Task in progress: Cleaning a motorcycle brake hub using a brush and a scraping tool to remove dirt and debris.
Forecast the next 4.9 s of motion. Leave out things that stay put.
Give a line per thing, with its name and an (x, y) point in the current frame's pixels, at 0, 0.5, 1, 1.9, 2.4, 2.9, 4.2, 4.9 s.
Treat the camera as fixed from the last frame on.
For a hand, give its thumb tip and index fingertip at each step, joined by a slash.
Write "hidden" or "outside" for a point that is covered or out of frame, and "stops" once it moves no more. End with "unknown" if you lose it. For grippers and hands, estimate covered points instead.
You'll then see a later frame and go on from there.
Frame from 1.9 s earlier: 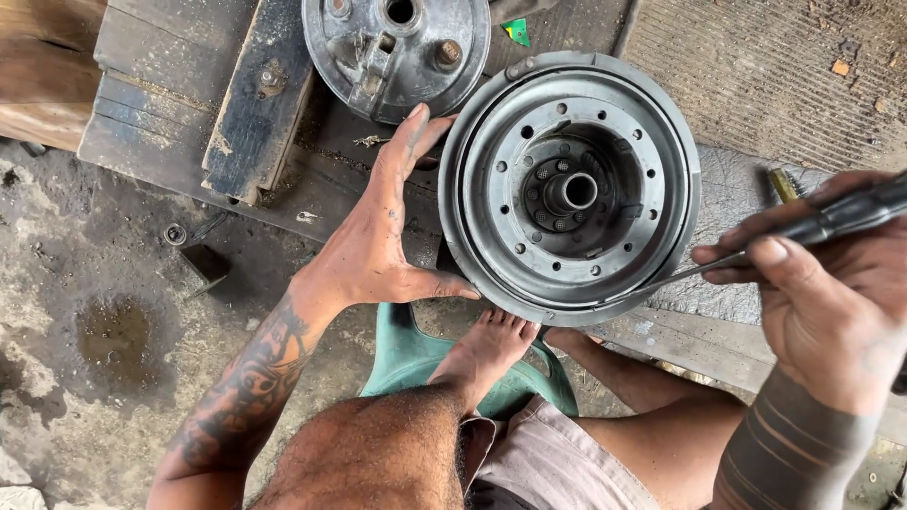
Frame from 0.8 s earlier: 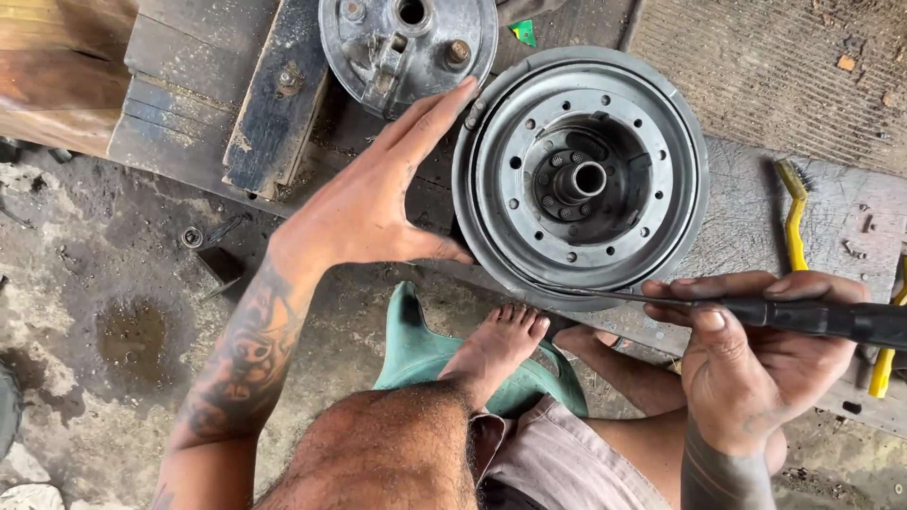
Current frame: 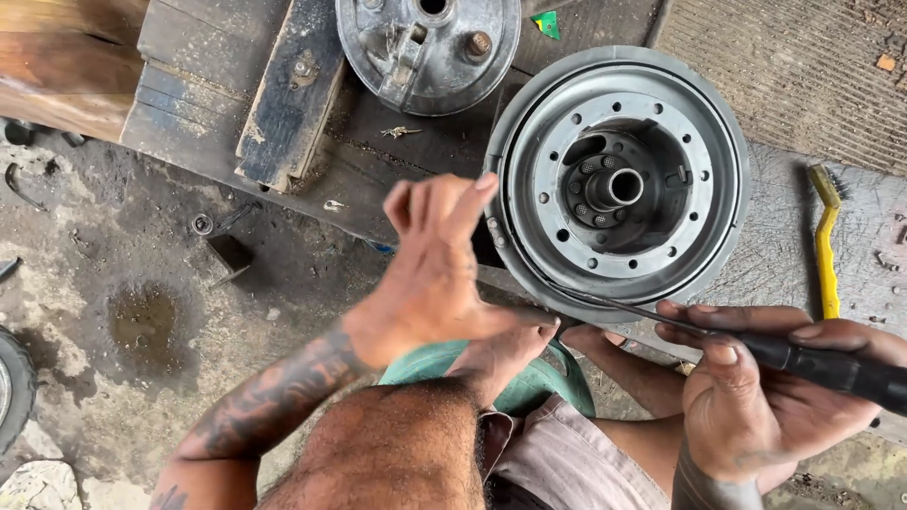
finned metal brake hub: (618, 184) (612, 183) (615, 181) (594, 183) (594, 183) (594, 183) (594, 183) (617, 193)
black-handled screwdriver: (779, 354) (692, 396) (628, 400) outside outside outside outside (855, 355)
left hand: (548, 324)/(484, 177) (530, 288)/(494, 110) (536, 288)/(484, 132) (620, 425)/(621, 348) outside outside outside (521, 295)/(518, 111)
right hand: (729, 332)/(820, 335) (610, 333)/(699, 354) (584, 397)/(599, 331) outside outside outside/(906, 462) outside (843, 351)/outside

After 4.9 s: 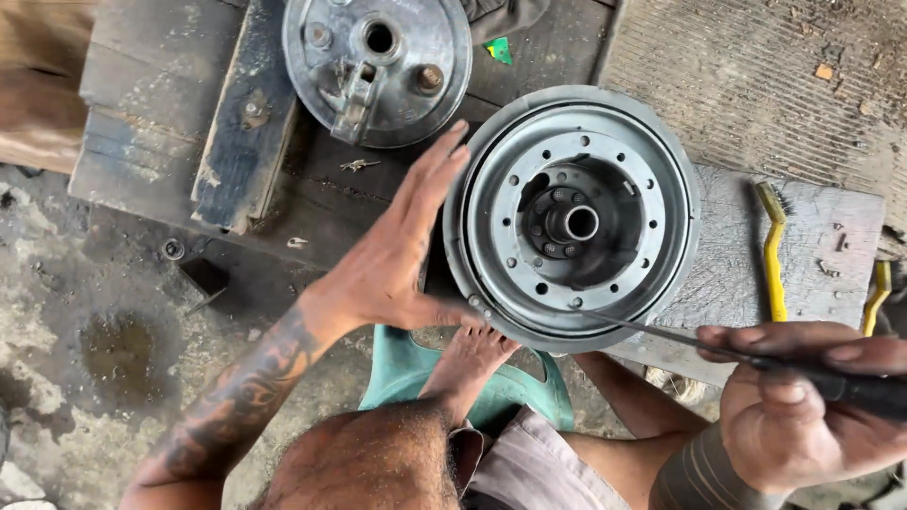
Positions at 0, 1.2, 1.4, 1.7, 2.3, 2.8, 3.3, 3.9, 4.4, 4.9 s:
finned metal brake hub: (572, 218) (580, 213) (579, 216) (581, 218) (581, 222) (573, 226) (580, 223) (618, 213) stops
black-handled screwdriver: (794, 371) (721, 371) (748, 331) (780, 314) (735, 472) (615, 223) (753, 184) outside outside (873, 494)
left hand: (482, 329)/(466, 152) (539, 359)/(477, 197) (541, 358)/(478, 203) (544, 356)/(486, 204) (540, 357)/(482, 209) (553, 358)/(485, 219) (551, 357)/(490, 214) (584, 410)/(539, 319) (813, 509)/outside (843, 295)/(834, 304)
right hand: (783, 369)/(842, 354) (581, 317)/(598, 302) (640, 308)/(663, 299) (658, 319)/(649, 310) (608, 427)/(580, 371) (556, 317)/(579, 297) (643, 213)/(651, 227) outside outside (887, 457)/(889, 456)

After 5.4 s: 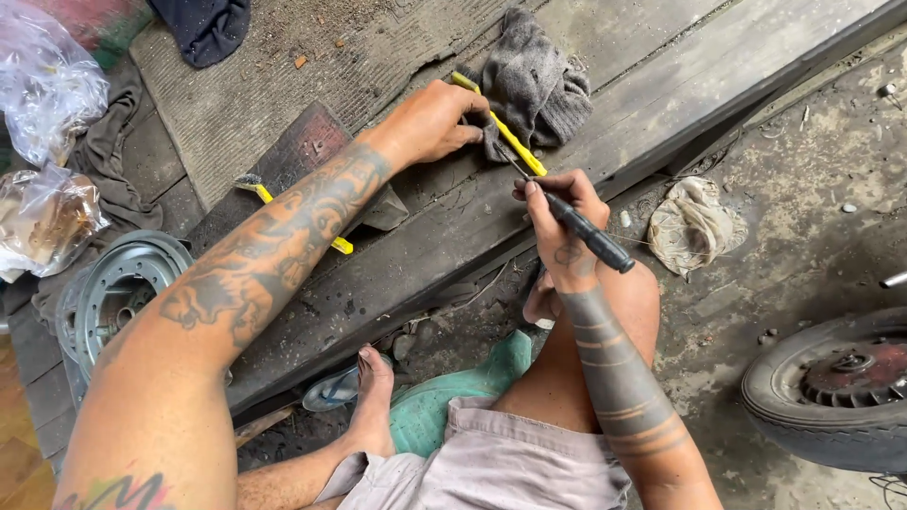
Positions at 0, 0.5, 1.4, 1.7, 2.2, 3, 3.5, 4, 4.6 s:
finned metal brake hub: (120, 295) (120, 295) (120, 295) (120, 295) (120, 295) (139, 321) (141, 319) (143, 318) (159, 314)
black-handled screwdriver: (567, 215) (563, 210) (577, 314) (526, 394) (449, 440) (44, 297) (49, 321) (147, 375) (102, 334)
gray knit rag: (536, 88) (537, 94) (523, 94) (514, 123) stops
yellow wire brush: (500, 126) (503, 118) (470, 111) (465, 117) stops
left hand: (476, 144)/(487, 108) (490, 156)/(502, 138) (457, 107)/(452, 113) (396, 96)/(388, 125) (1, 460)/outside (120, 430)/(10, 373) (100, 427)/(37, 371) (99, 426)/(36, 372) (135, 410)/(39, 373)
right hand: (530, 183)/(538, 187) (523, 176)/(533, 179) (560, 273)/(564, 266) (518, 366)/(516, 370) (402, 422)/(428, 394) (54, 307)/(71, 302) (55, 345)/(81, 325) (135, 376)/(168, 378) (114, 362)/(112, 353)

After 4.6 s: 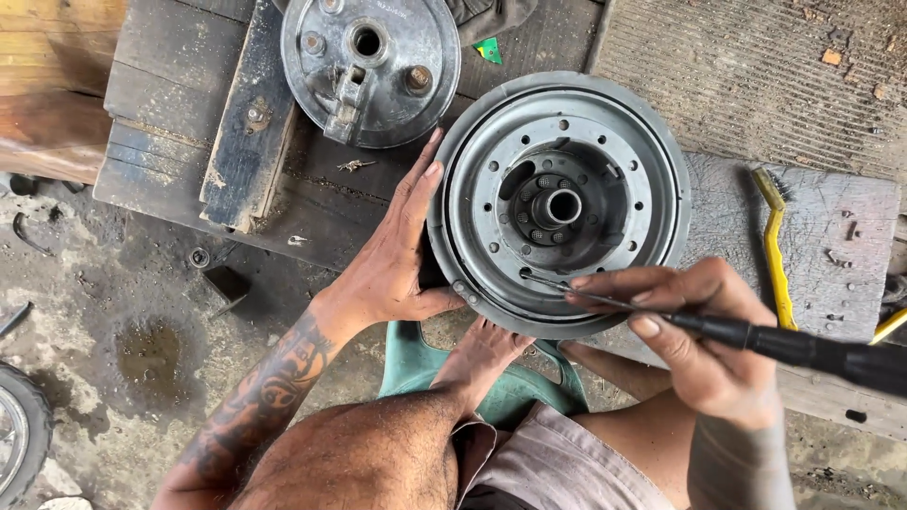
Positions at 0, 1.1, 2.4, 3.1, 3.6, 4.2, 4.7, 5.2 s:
black-handled screwdriver: (737, 333) (601, 361) (621, 364) (580, 398) (564, 395) (551, 394) (582, 398) (574, 404)
left hand: (479, 302)/(437, 167) (473, 301)/(430, 169) (467, 305)/(428, 170) (462, 313)/(425, 162) (470, 321)/(424, 162) (469, 318)/(425, 162) (480, 336)/(430, 199) (497, 331)/(431, 201)
right hand: (643, 325)/(658, 318) (557, 344)/(590, 348) (615, 369)/(635, 371) (556, 389)/(573, 389) (535, 386)/(566, 388) (545, 400)/(562, 401) (584, 413)/(602, 409) (563, 404)/(572, 412)

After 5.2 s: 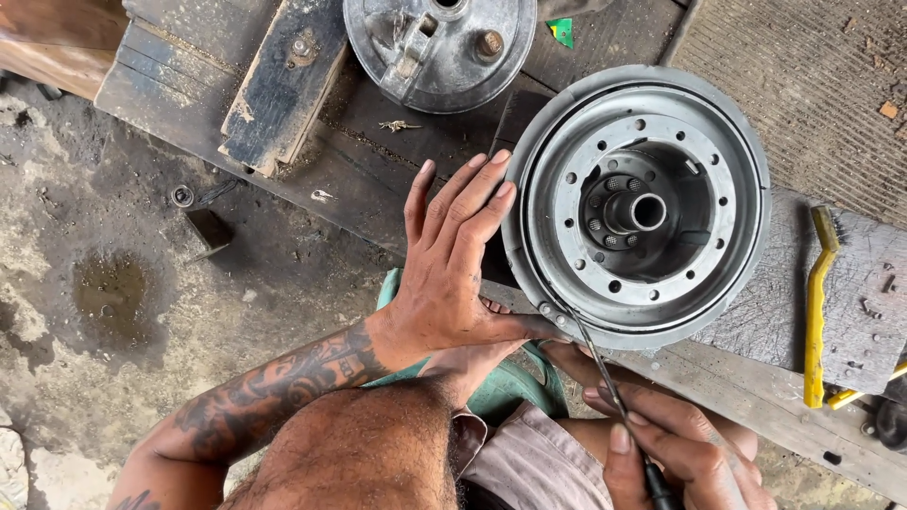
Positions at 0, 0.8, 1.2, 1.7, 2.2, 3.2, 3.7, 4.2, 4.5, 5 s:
black-handled screwdriver: (628, 425) (655, 435) (656, 444) (723, 458) (790, 486) (765, 497) outside (693, 495) outside (796, 459)
left hand: (556, 337)/(508, 186) (544, 347)/(511, 193) (547, 336)/(520, 155) (532, 345)/(532, 194) (595, 424)/(638, 315) (552, 335)/(535, 174) (549, 333)/(525, 165) (554, 329)/(540, 171) (557, 328)/(537, 169) (558, 335)/(535, 155)
right hand: (617, 423)/(622, 432) (647, 435)/(664, 449) (634, 423)/(648, 430) (769, 472)/(744, 462) outside/(772, 485) (766, 478)/(767, 484) (738, 488)/(734, 481) (654, 459)/(668, 449) (734, 477)/(727, 465) (790, 451)/(804, 426)

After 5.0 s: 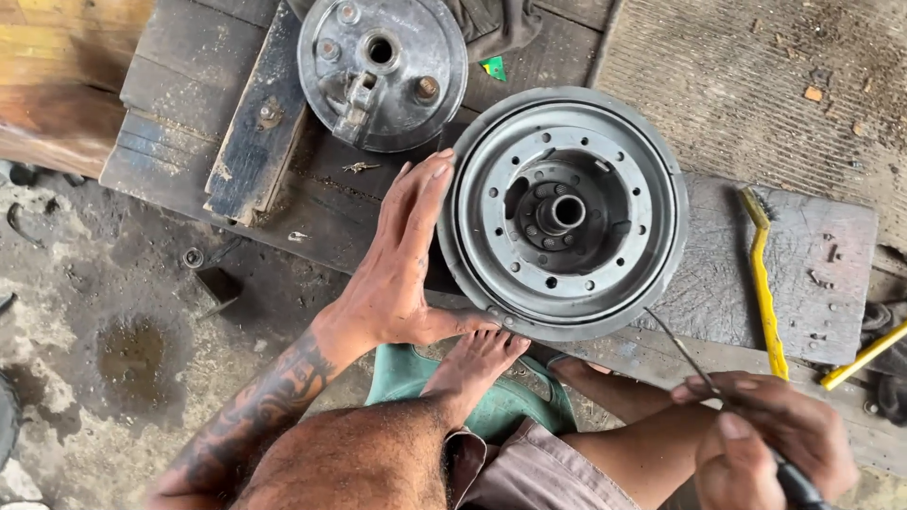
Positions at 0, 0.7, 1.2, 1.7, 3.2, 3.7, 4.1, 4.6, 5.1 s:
finned metal brake hub: (563, 213) (566, 211) (561, 212) (559, 216) (567, 225) (623, 163) (616, 149) (665, 157) (678, 147)
black-handled screwdriver: (744, 425) (598, 316) (676, 338) (810, 192) (771, 331) (807, 273) (804, 267) (858, 377) (827, 448)
left hand: (496, 327)/(443, 171) (507, 337)/(444, 163) (503, 333)/(439, 166) (502, 330)/(448, 172) (511, 229)/(477, 138) (564, 184)/(513, 131) (557, 161)/(512, 100) (603, 209)/(559, 137) (647, 194)/(636, 110)
right hand: (736, 417)/(749, 393) (544, 255)/(555, 258) (581, 278)/(589, 282) (673, 160)/(665, 158) (745, 220)/(772, 210) (862, 195)/(809, 169) (834, 188)/(817, 160) (906, 326)/outside (807, 355)/(822, 340)

